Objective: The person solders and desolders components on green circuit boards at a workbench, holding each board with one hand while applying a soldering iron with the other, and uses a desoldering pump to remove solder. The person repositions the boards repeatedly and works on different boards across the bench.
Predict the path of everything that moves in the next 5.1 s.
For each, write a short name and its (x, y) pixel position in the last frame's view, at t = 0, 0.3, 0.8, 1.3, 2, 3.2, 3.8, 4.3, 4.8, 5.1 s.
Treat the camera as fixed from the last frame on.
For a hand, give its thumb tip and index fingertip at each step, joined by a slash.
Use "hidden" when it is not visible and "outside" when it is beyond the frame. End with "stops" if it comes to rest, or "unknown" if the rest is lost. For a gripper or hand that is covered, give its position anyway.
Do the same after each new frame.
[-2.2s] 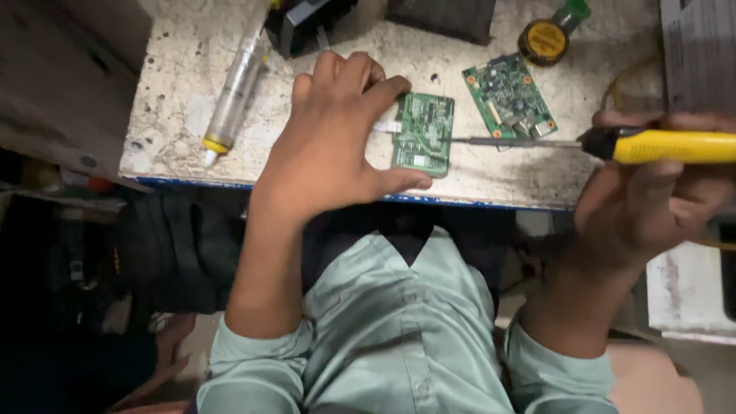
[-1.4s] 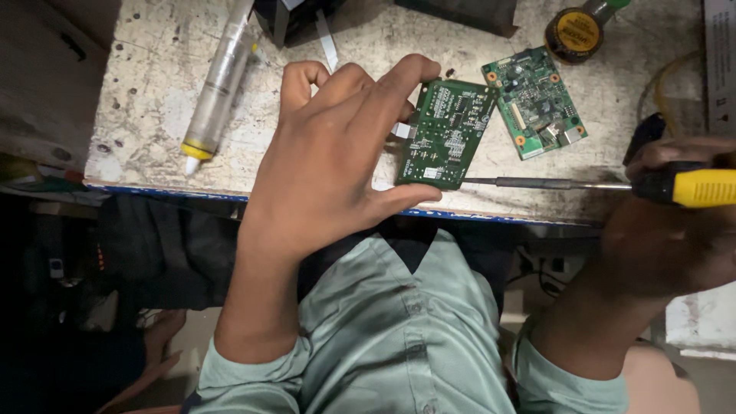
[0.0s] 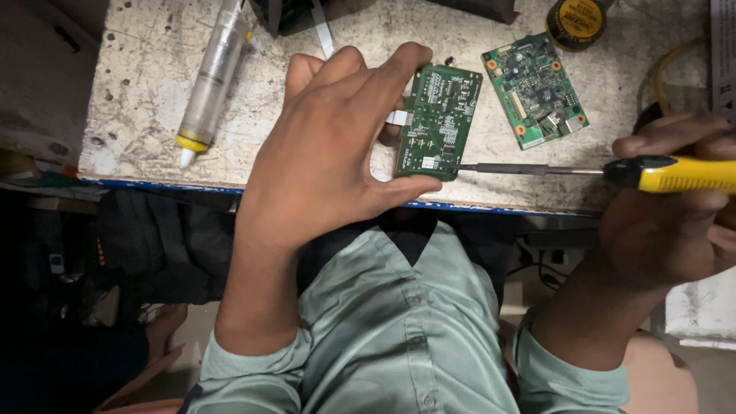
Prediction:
yellow soldering iron: (655, 175) (658, 172) (667, 168) (658, 168) (662, 160) (692, 166) (686, 152) (554, 103) (556, 140) (574, 160)
right hand: (706, 197)/(697, 153) (705, 194)/(697, 149) (720, 190)/(709, 145) (710, 195)/(704, 146) (719, 183)/(711, 137) (719, 202)/(690, 165) (689, 175)/(712, 154) (548, 116)/(550, 112) (537, 137)/(561, 141) (549, 165)/(581, 162)

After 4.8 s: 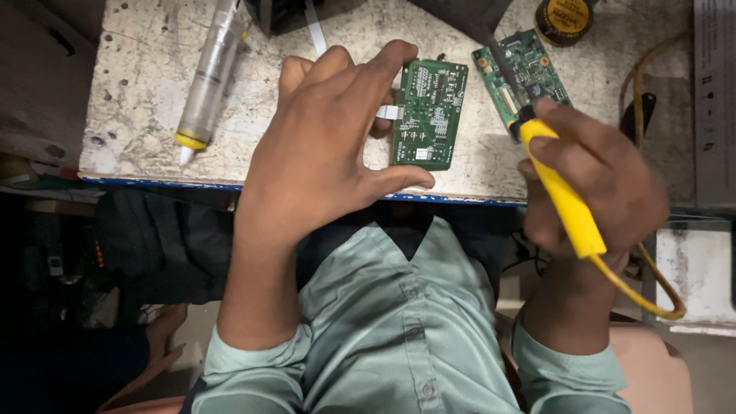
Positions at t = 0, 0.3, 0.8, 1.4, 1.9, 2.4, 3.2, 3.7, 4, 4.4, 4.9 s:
yellow soldering iron: (538, 138) (555, 157) (567, 159) (574, 156) (581, 159) (577, 162) (666, 170) (636, 179) (631, 179) (633, 176) (634, 115)
green circuit board with orange corner holes: (524, 78) (524, 78) (526, 90) stops
black soldering stand with coil spring: (466, 14) (463, 14) (464, 18) (464, 16) (460, 13) (456, 10) outside stops
left hand: (430, 191)/(411, 50) (431, 192)/(413, 44) (431, 191)/(413, 46) (425, 193)/(410, 48) (426, 192)/(410, 52) (425, 193)/(408, 53) (420, 196)/(408, 53) (425, 199)/(407, 52) (429, 199)/(409, 51) (425, 202)/(409, 55) (420, 183)/(414, 34)
right hand: (521, 136)/(543, 139) (533, 163)/(561, 159) (539, 166)/(588, 153) (554, 166)/(601, 149) (569, 174)/(629, 157) (559, 178)/(618, 159) (713, 202)/(698, 162) (693, 193)/(685, 154) (684, 193)/(673, 158) (684, 188)/(668, 159) (676, 119)/(676, 96)

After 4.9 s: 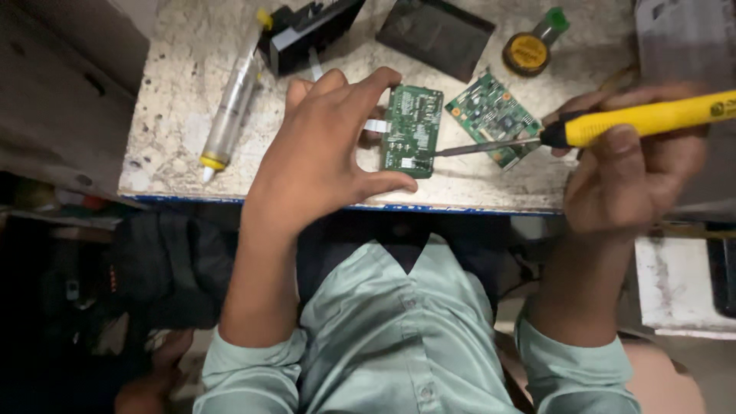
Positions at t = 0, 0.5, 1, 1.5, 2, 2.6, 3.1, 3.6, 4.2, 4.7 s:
green circuit board with white ribbon cable: (413, 131) (396, 110) (395, 107) (396, 101) stops
yellow soldering iron: (587, 129) (576, 108) (558, 49) (560, 51) (543, 73) (533, 78) (535, 81) (532, 63) stops
left hand: (412, 192)/(399, 71) (401, 170)/(374, 51) (400, 167)/(378, 48) (396, 169)/(375, 38) (397, 171)/(376, 35) (396, 169)/(374, 40) stops
right hand: (618, 130)/(619, 112) (603, 102)/(618, 84) (582, 49)/(585, 17) (577, 47)/(579, 24) (568, 75)/(557, 53) (556, 79)/(543, 53) (561, 86)/(547, 62) (557, 60)/(554, 30) (560, 68)/(554, 40) (544, 62)/(552, 33)

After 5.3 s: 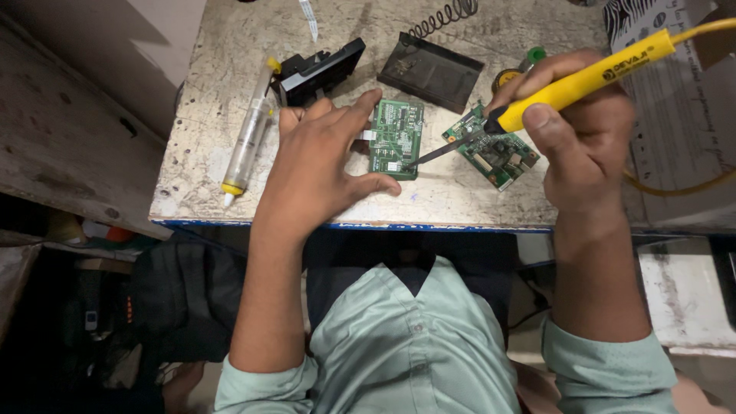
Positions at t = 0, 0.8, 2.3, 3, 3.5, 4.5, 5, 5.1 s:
green circuit board with white ribbon cable: (397, 139) (396, 140) (397, 132) (395, 135) (401, 126) (389, 117) (365, 107) (368, 110)
yellow soldering iron: (516, 114) (531, 103) (564, 67) (458, 88) (451, 85) (455, 94) (625, 156) (617, 151)
left hand: (402, 199)/(376, 90) (402, 199)/(379, 89) (399, 194)/(382, 78) (399, 206)/(375, 86) (384, 169)/(343, 89) (371, 162)/(367, 144) (343, 146)/(336, 133) (348, 148)/(342, 139)
right hand: (536, 112)/(527, 92) (556, 93)/(548, 82) (588, 90)/(613, 54) (426, 199)/(445, 124) (404, 189)/(439, 108) (388, 176)/(444, 118) (643, 180)/(646, 127) (634, 175)/(643, 129)

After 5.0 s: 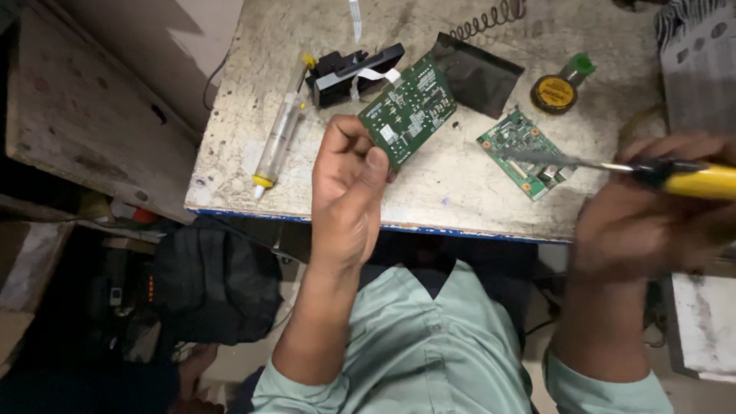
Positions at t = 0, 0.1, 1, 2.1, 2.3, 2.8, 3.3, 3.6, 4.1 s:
green circuit board with white ribbon cable: (408, 112) (411, 114) (411, 119) (413, 127) (414, 128) (415, 131) (419, 136) (421, 137) (425, 140)
yellow soldering iron: (684, 179) (674, 173) (603, 186) (604, 132) (606, 118) (592, 85) (584, 85) stops
left hand: (383, 150)/(376, 135) (388, 152)/(381, 142) (390, 162)/(377, 149) (390, 165)/(382, 152) (391, 166)/(385, 151) (389, 166)/(388, 152) (394, 169)/(393, 156) stops
right hand: (703, 206)/(710, 150) (693, 201)/(706, 152) (611, 198)/(656, 175) (634, 138)/(639, 112) (628, 120)/(624, 92) (628, 98)/(605, 76) (617, 103)/(584, 89) (621, 104)/(581, 94) (631, 93)/(579, 79)

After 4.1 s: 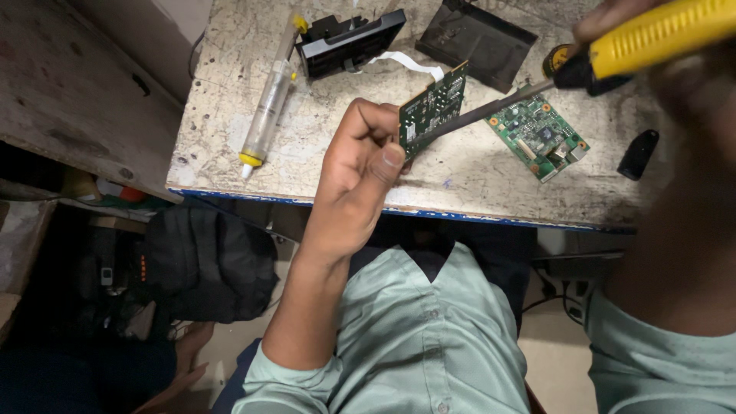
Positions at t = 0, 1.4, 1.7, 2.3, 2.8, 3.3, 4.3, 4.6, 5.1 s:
green circuit board with white ribbon cable: (432, 112) (430, 109) (429, 107) (419, 100) (413, 97) (411, 94) (398, 88) (403, 92) (407, 93)
yellow soldering iron: (612, 55) (614, 25) (611, 44) (546, 244) (504, 270) (597, 211) (642, 196) (630, 197) (597, 157)
left hand: (399, 147)/(400, 134) (402, 145)/(400, 138) (402, 144)/(401, 134) (397, 125)/(398, 111) (387, 121)/(388, 108) (381, 122)/(382, 109) (375, 122)/(376, 112) (382, 126)/(382, 112) (383, 128)/(386, 113)
right hand: (668, 58)/(606, 43) (664, 43)/(628, 26) (638, 84)/(605, 63) (548, 285)/(560, 269) (497, 303)/(501, 303) (603, 243)/(657, 221) (595, 197)/(640, 180) (646, 211)/(688, 181) (632, 181)/(650, 152)

